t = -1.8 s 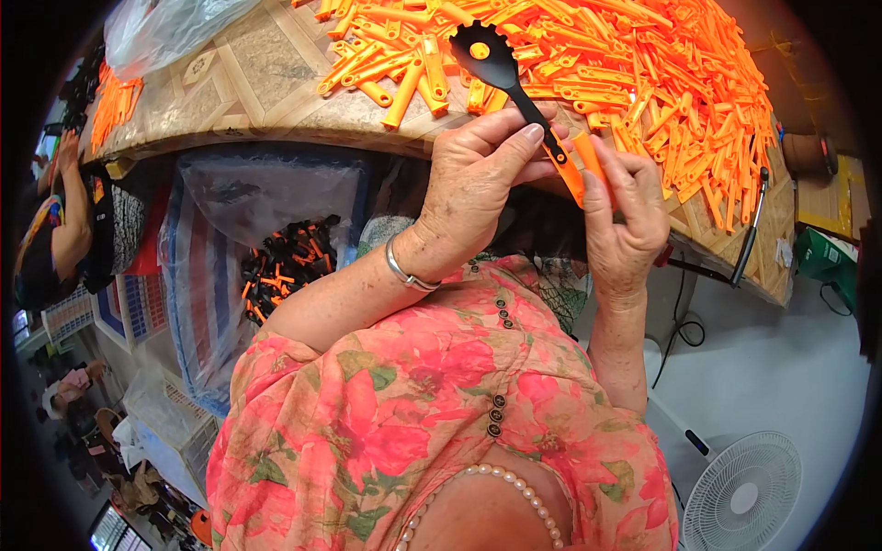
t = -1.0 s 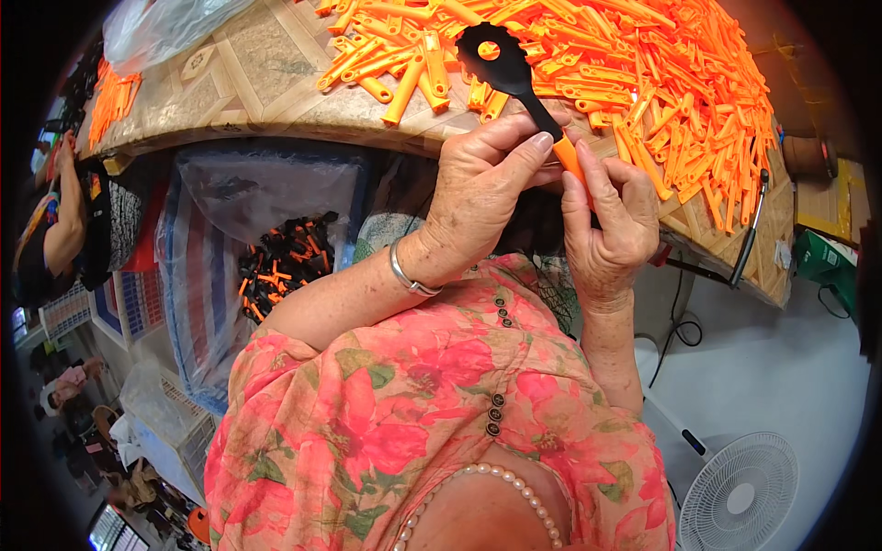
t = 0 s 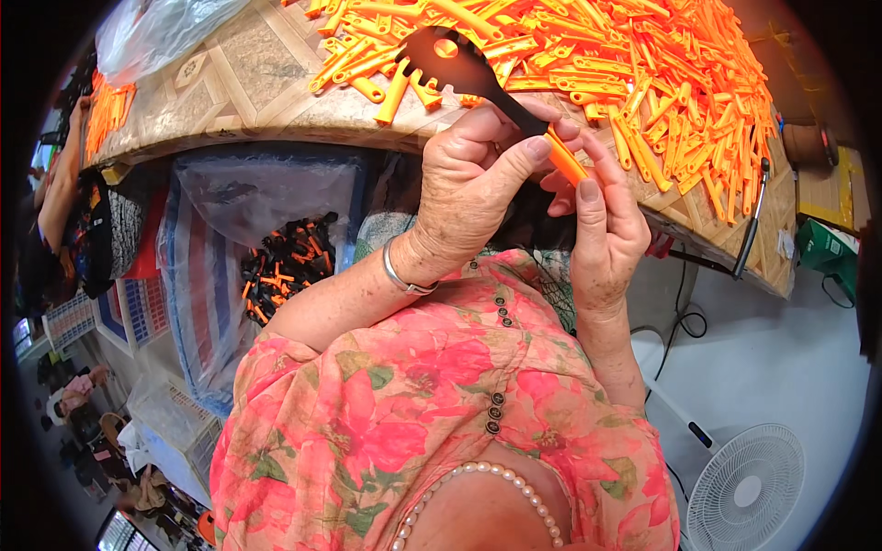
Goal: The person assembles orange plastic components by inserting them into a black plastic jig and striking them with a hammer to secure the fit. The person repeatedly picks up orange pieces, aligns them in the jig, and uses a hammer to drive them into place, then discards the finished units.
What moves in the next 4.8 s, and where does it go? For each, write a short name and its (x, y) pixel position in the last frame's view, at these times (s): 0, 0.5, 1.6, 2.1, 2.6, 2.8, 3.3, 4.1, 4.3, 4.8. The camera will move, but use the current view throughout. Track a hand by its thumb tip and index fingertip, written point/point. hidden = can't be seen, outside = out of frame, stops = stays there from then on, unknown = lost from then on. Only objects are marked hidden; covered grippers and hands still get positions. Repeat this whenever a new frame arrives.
black pasta spoon with orange handle half: (493, 92) (505, 96) (521, 200) (520, 184) (526, 182) (526, 179) (526, 180) (513, 175) (454, 169) hidden
orange plastic handle half: (568, 163) (568, 169) (597, 201) (557, 139) (553, 132) (549, 128) (549, 126) (547, 119) (485, 94) hidden
small hammer with black grip: (754, 216) (754, 216) (754, 216) (761, 208) (778, 218) (655, 201) (631, 199) (729, 211) (774, 238) (763, 214)
left hand: (542, 143)/(550, 110) (546, 160)/(561, 130) (409, 65)/(536, 141) (521, 190)/(530, 170) (529, 190)/(545, 181) (526, 186)/(545, 179) (529, 188)/(546, 179) (512, 175)/(539, 160) (449, 166)/(489, 139) (222, 255)/(226, 250)
right hand: (585, 175)/(578, 147) (561, 181)/(561, 158) (590, 215)/(587, 189) (750, 220)/(768, 204) (752, 230)/(774, 214) (639, 250)/(661, 206) (625, 241)/(638, 204) (693, 232)/(727, 207) (752, 243)/(775, 235) (753, 234)/(771, 226)

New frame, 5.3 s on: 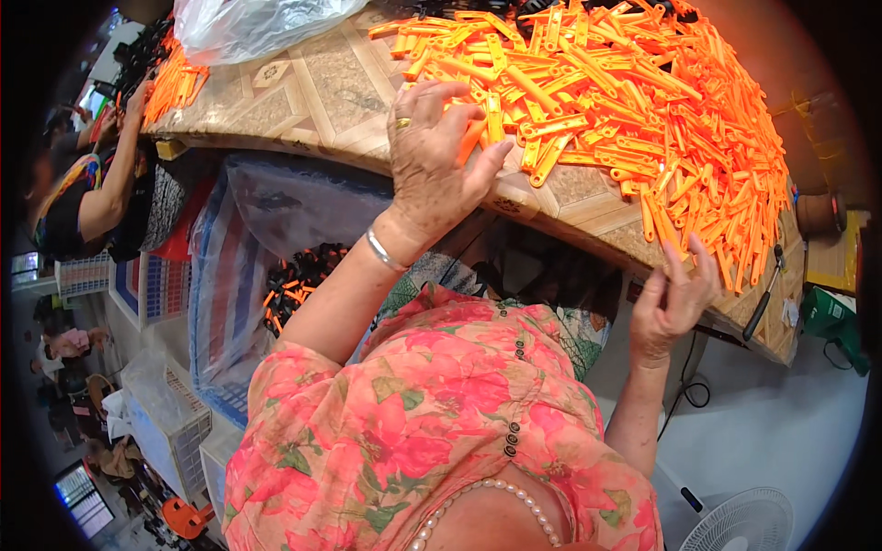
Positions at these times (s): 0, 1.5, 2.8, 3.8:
orange plastic handle half: hidden hidden (636, 206) (607, 204)
left hand: (490, 138)/(482, 113) (481, 57)/(487, 52) (638, 195)/(641, 172) outside

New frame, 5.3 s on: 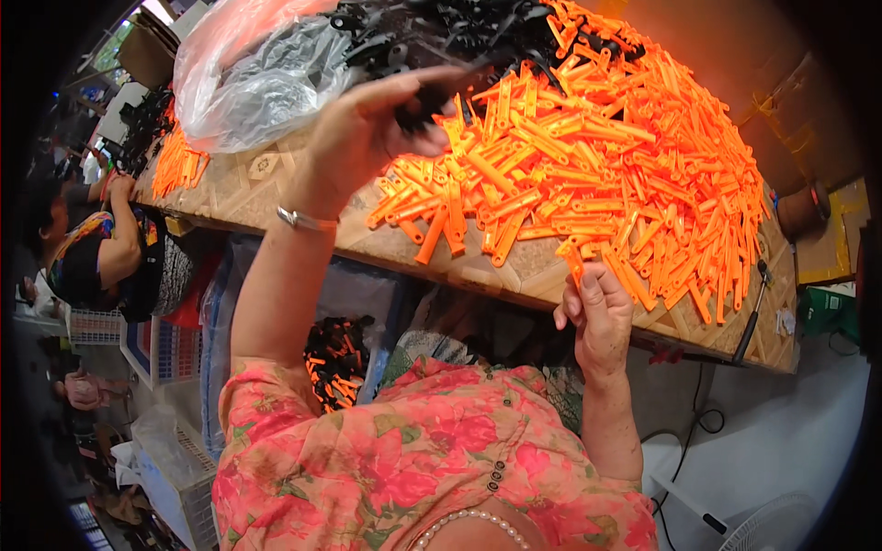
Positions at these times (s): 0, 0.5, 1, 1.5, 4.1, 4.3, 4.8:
orange plastic handle half: (575, 264) (615, 264) (585, 298) (594, 315) (586, 320) (585, 318) (579, 321)
black pasta spoon head: (434, 96) (546, 278) (538, 267) (525, 270) (506, 277) (505, 276) (511, 261)
left hand: (406, 77)/(454, 73) (516, 227)/(563, 267) (559, 263)/(584, 286) (541, 273)/(563, 274) (546, 306)/(561, 291) (546, 306)/(559, 289) (551, 317)/(560, 291)
right hand: (587, 273)/(572, 277) (625, 279)/(616, 268) (595, 307)/(604, 304) (597, 329)/(608, 322) (579, 322)/(590, 311) (578, 319)/(589, 310) (568, 320)/(581, 310)

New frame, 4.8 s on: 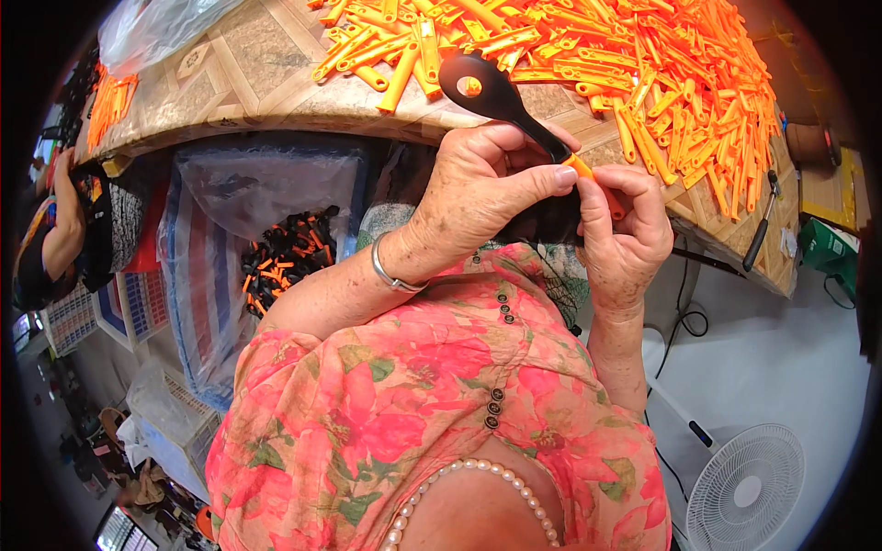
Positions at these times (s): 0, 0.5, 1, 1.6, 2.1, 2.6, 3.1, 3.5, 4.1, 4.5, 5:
small hammer with black grip: (762, 220) (762, 220) (762, 220) (762, 220) (762, 220) (762, 220) (762, 220) (762, 220) (762, 220) (766, 213) (729, 215)
orange plastic handle half: (595, 186) (606, 201) (599, 203) (582, 216) (582, 210) (577, 232) (578, 233) (572, 194) (540, 144) (543, 138) (540, 124)
black pasta spoon head: (507, 106) (521, 117) (543, 168) hidden hidden hidden (515, 228) (486, 242) (493, 229) (502, 231) (507, 216)
left hand: (565, 175)/(573, 146) (550, 189)/(572, 140) (543, 203)/(523, 138) (531, 211)/(522, 193) (532, 211)/(519, 187) (522, 221)/(515, 207) (522, 247)/(533, 226) (526, 232)/(538, 239) (527, 192)/(541, 190) (534, 173)/(548, 189) (533, 158)/(548, 173)
right hand: (581, 184)/(598, 173) (589, 192)/(599, 190) (583, 190)/(594, 190) (565, 210)/(569, 207) (565, 204)/(574, 204) (558, 224)/(575, 224) (561, 237)/(574, 236) (557, 201)/(564, 186) (740, 214)/(754, 205) (755, 222)/(763, 215) (709, 247)/(723, 209)

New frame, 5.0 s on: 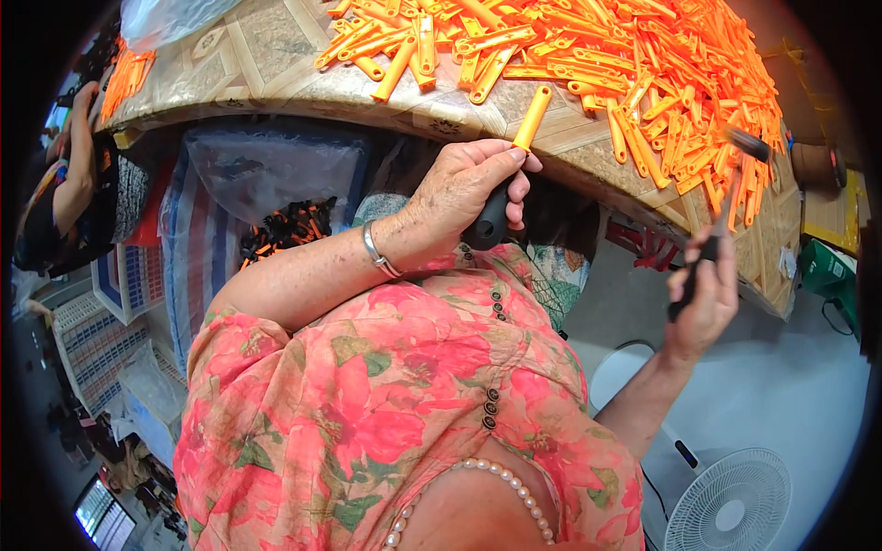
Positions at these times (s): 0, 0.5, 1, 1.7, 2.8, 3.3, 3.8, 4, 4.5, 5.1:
small hammer with black grip: (722, 220) (572, 203) (565, 197) (540, 185) (541, 188) (576, 195) (548, 193) (574, 202) (543, 196) (537, 183)
right hand: (702, 256)/(718, 218) (592, 260)/(587, 215) (593, 258)/(595, 208) (588, 243)/(588, 190) (592, 247)/(594, 192) (594, 255)/(603, 202) (587, 247)/(591, 196) (594, 256)/(606, 206) (580, 249)/(582, 196) (587, 232)/(584, 182)

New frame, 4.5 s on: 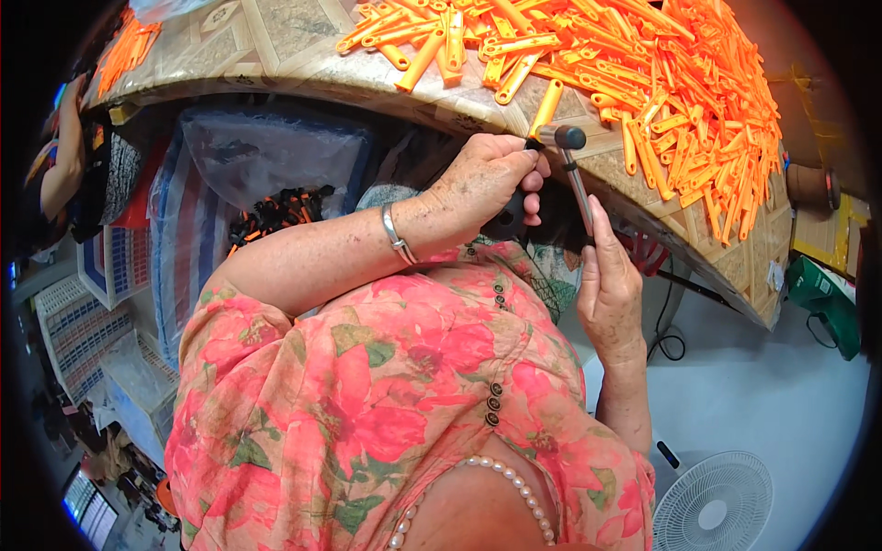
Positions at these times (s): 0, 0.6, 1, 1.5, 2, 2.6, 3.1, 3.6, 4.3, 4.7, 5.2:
small hammer with black grip: (582, 201) (581, 189) (576, 185) (693, 214) (682, 227) (609, 216) (578, 207) (580, 199) (751, 236) (760, 244) (760, 244)
orange plastic handle half: (546, 110) (542, 111) (545, 104) (565, 116) (588, 130) (539, 112) (536, 110) (536, 110) (642, 188) (626, 244) (626, 194)
black pasta spoon head: (511, 204) (508, 205) (506, 202) (505, 206) (513, 222) (505, 209) (504, 208) (503, 202) (583, 186) (595, 213) (595, 97)
left hand: (543, 153)/(549, 170) (540, 155)/(546, 172) (537, 154)/(545, 171) (547, 161)/(555, 181) (573, 172)/(559, 205) (531, 155)/(540, 179) (532, 153)/(541, 174) (529, 150)/(541, 172) (579, 199)/(559, 179) (557, 202)/(567, 187) (574, 148)/(570, 104)
right hand: (586, 251)/(593, 200) (594, 234)/(596, 187) (592, 235)/(590, 182) (675, 237)/(692, 196) (665, 256)/(675, 217) (595, 262)/(608, 215) (586, 252)/(588, 204) (593, 243)/(601, 196) (743, 246)/(767, 238) (669, 239)/(618, 200) (638, 204)/(628, 166)

